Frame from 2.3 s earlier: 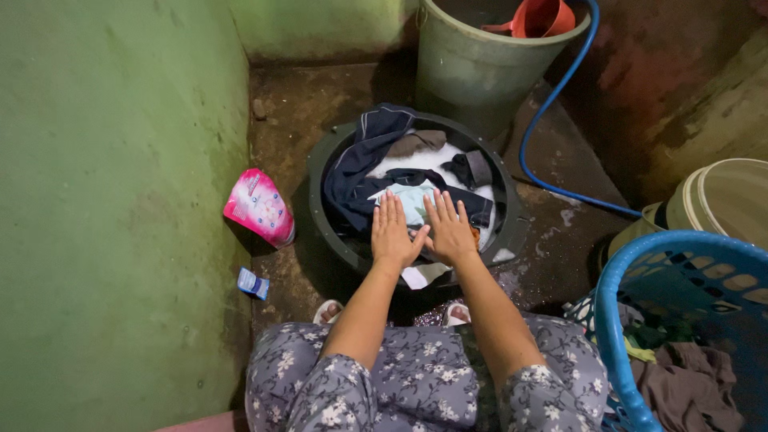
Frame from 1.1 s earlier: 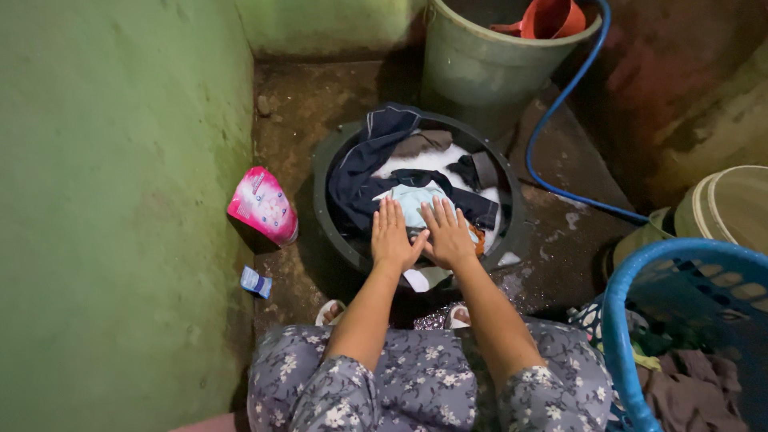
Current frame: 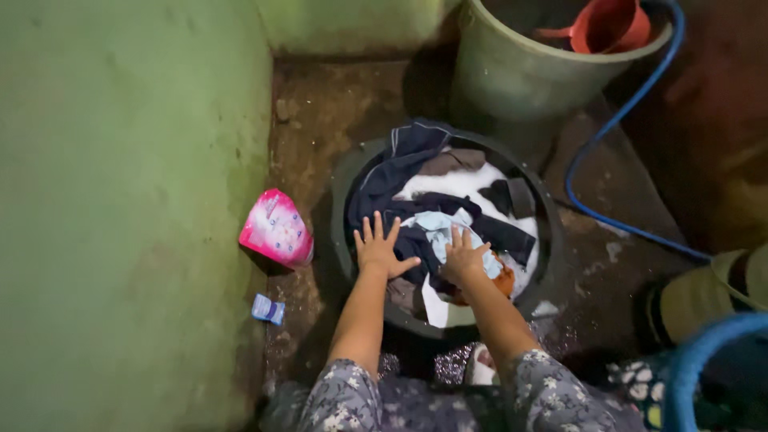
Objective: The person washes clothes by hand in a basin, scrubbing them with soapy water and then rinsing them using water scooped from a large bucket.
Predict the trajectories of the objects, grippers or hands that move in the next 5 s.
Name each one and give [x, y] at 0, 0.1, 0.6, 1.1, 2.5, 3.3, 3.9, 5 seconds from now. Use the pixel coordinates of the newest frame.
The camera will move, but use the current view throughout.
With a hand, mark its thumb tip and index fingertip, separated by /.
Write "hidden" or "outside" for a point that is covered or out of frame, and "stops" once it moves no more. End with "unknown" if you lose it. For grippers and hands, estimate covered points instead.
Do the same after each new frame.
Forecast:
dark navy garment: [386, 198] [386, 195] [389, 208] [375, 236] hidden [401, 224] [390, 232] [416, 241]
light blue cloth: [449, 233] [448, 230] [438, 217] [426, 225] [424, 246] [437, 231] [433, 232] [454, 224]
orange cloth: [502, 283] [502, 283] [502, 283] [502, 283] [502, 283] [468, 281] [442, 280] [480, 277]
white cloth: [442, 307] [442, 307] [442, 307] [442, 307] [419, 306] hidden hidden [410, 268]
brown garment: [406, 295] [406, 295] [406, 295] [406, 295] [406, 295] [440, 302] [413, 284] [413, 284]
left hand: [418, 263]/[396, 216] [420, 263]/[400, 213] [408, 235]/[376, 222] [400, 273]/[381, 272] [415, 249]/[392, 238] [425, 313]/[413, 283] [404, 263]/[387, 250] [419, 228]/[386, 190]
right hand: [439, 270]/[449, 243] [440, 265]/[449, 239] [430, 240]/[445, 227] [426, 228]/[432, 208] [419, 267]/[421, 238] [443, 300]/[431, 257] [436, 280]/[444, 260] [475, 233]/[478, 218]

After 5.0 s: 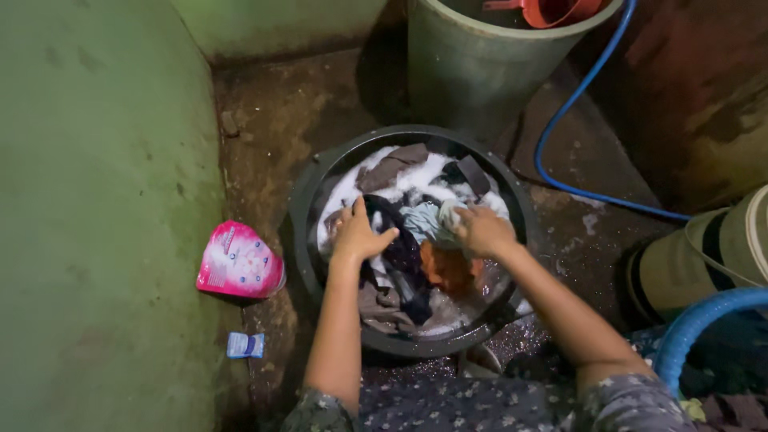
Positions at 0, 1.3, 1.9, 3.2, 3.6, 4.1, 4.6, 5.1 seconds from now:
red plastic water dipper: [562, 11] outside outside [511, 140] [549, 130] outside outside outside
dark navy garment: [394, 246] [355, 242] stops
light blue cloth: [432, 222] [454, 226] [461, 250] [450, 220] [450, 220] [450, 220] [448, 214] [431, 219]
white cloth: [390, 276] [400, 245] [386, 244] stops
left hand: [395, 233]/[356, 196] [452, 259]/[444, 220] [438, 269]/[437, 245] [440, 218]/[410, 179] [468, 202]/[455, 187] [595, 262]/[599, 225] [431, 220]/[425, 200] [419, 239]/[411, 219]
right hand: [454, 230]/[456, 212] [591, 1]/outside [583, 13]/outside [499, 180]/[502, 169] [539, 165]/[550, 164] outside [739, 305]/[741, 304] outside

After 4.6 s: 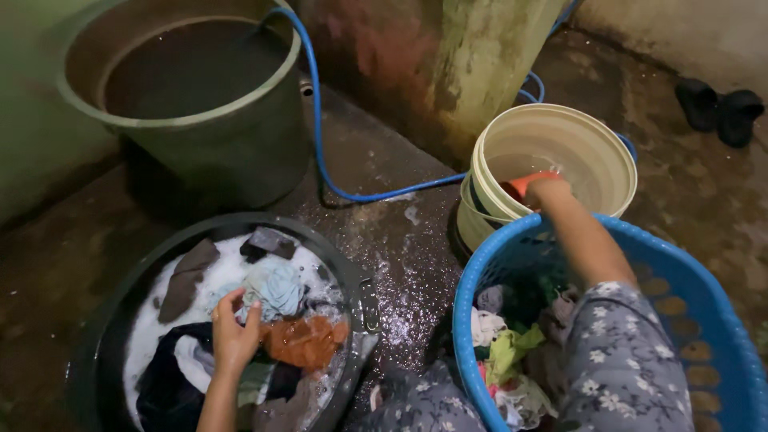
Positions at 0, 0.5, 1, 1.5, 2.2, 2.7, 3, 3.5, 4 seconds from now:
red plastic water dipper: [532, 187] [521, 153] [474, 126] [316, 266] [361, 146] [555, 173] [520, 190] [539, 140] [455, 146]
dark navy garment: [168, 382] [168, 382] [179, 398] [188, 394] [185, 393] [177, 393] [176, 395] [181, 392] [184, 394]
light blue cloth: [269, 289] [261, 303] stops
white cloth: [194, 360] [194, 360] [202, 377] [214, 374] [216, 378] [203, 380] [203, 380] [207, 379] [211, 379]
left hand: [258, 304]/[242, 290] [266, 323]/[247, 311] [306, 361]/[254, 330] [308, 366]/[264, 331] [300, 370]/[257, 338] [293, 377]/[254, 346] [294, 377]/[250, 341] [298, 373]/[252, 342] [302, 368]/[257, 337]
right hand: [532, 200]/[535, 197] [539, 151]/[533, 160] [515, 170]/[525, 187] [364, 298]/[379, 288] [397, 241]/[394, 222] [539, 190]/[546, 181] [523, 196]/[526, 195] [560, 140]/[562, 155] [514, 204]/[515, 212]

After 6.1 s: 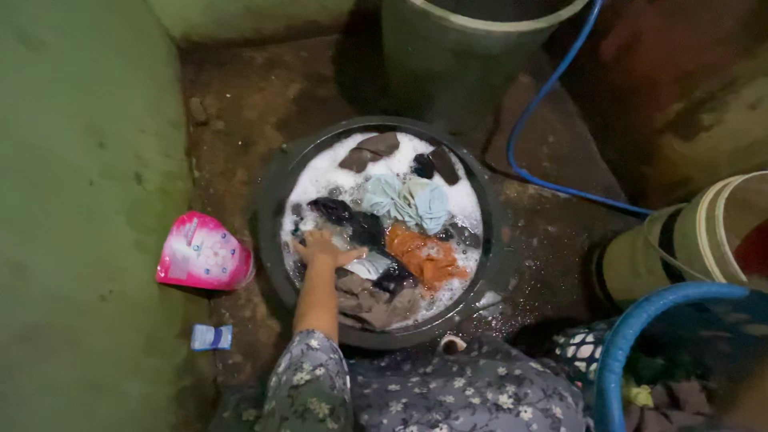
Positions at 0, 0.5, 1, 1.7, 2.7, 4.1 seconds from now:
red plastic water dipper: hidden hidden [721, 151] [475, 191] hidden hidden
pink detergent pouch: [204, 253] [204, 253] [204, 253] [204, 253] [216, 250] [394, 260]
dark navy garment: [342, 220] [347, 229] [326, 222] [312, 243] stops
white cloth: [368, 264] [368, 264] [335, 239] [337, 271] stops
left hand: [366, 254]/[325, 224] [364, 257]/[321, 227] [407, 274]/[377, 223] [397, 277]/[383, 237] [204, 258]/[186, 246] [389, 216]/[393, 233]

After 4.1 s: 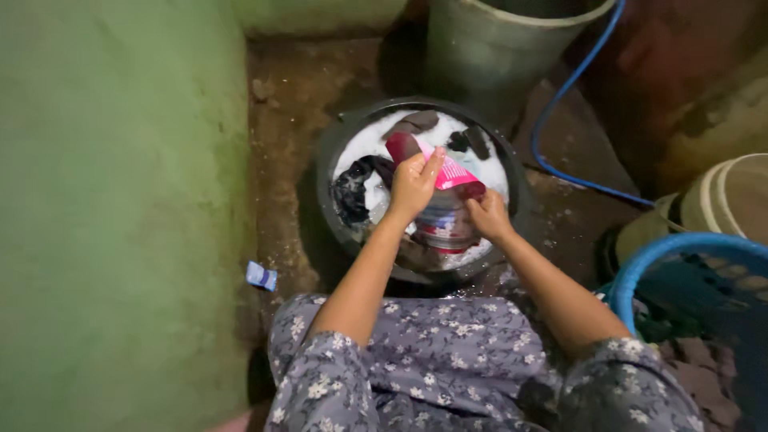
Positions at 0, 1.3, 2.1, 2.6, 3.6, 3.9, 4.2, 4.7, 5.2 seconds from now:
pink detergent pouch: [439, 196] [477, 192] [470, 192] [493, 184] [496, 141] [479, 130] [493, 132] [522, 176] [523, 231]
orange cloth: [459, 211] [459, 211] [459, 211] [459, 211] [459, 211] [474, 223] [470, 218] [469, 225] [469, 225]
left hand: [440, 152]/[440, 173] [463, 188]/[467, 186] [460, 188]/[459, 183] [486, 181]/[483, 188] [480, 196]/[474, 198] [466, 208]/[461, 211] [480, 228]/[482, 236] [501, 267]/[495, 274] [527, 314]/[518, 303]
right hand: [469, 201]/[462, 199] [484, 198]/[488, 182] [478, 192]/[486, 180] [503, 187]/[513, 175] [510, 136]/[520, 127] [496, 127]/[500, 118] [513, 128]/[514, 118] [547, 168]/[542, 156] [540, 221]/[531, 208]

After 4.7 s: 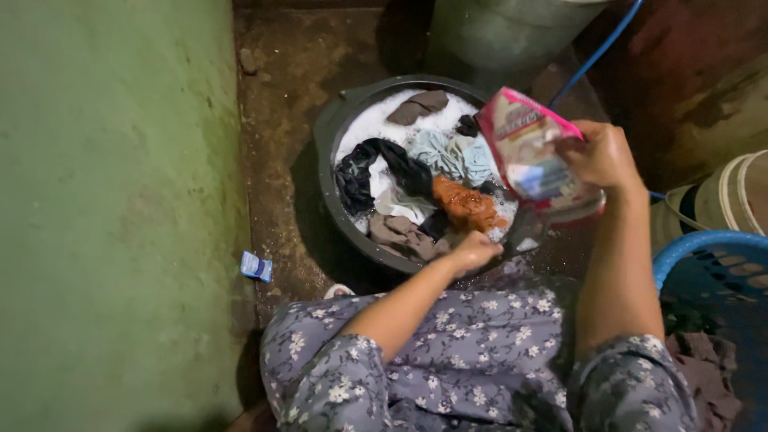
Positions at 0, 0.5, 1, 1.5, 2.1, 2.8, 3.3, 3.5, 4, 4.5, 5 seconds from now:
pink detergent pouch: [539, 157] [542, 217] [526, 164] [493, 157] [474, 193] [258, 139] [248, 170] [247, 184] [259, 203] [273, 184] [273, 184]
dark navy garment: [366, 164] [366, 164] [366, 164] [366, 164] [366, 164] [366, 164] [366, 164] [366, 164] [365, 162] [383, 171] [368, 168]
white cloth: [392, 193] [392, 193] [392, 193] [392, 193] [392, 193] [392, 193] [392, 193] [349, 95] [363, 78] [386, 48] [389, 128]
brown garment: [404, 236] [404, 236] [404, 236] hidden hidden [384, 215] [385, 201] [382, 188] stops
left hand: [501, 249]/[494, 256] [526, 296]/[515, 285] [473, 176]/[477, 176] [439, 162]/[443, 153] [424, 170]/[433, 161] [232, 152]/[240, 158] [236, 192]/[240, 190] [236, 208]/[237, 208] [258, 229]/[255, 236] [366, 145]/[351, 129] [379, 206]/[368, 185]
right hand: [561, 148]/[557, 135] [554, 205]/[544, 192] [551, 168]/[544, 159] [509, 169]/[504, 143] [485, 155]/[477, 148] [389, 234]/[381, 208] [398, 207]/[396, 199] [393, 184]/[387, 170] [382, 158]/[387, 166] [423, 141]/[416, 134] [397, 213]/[384, 183]

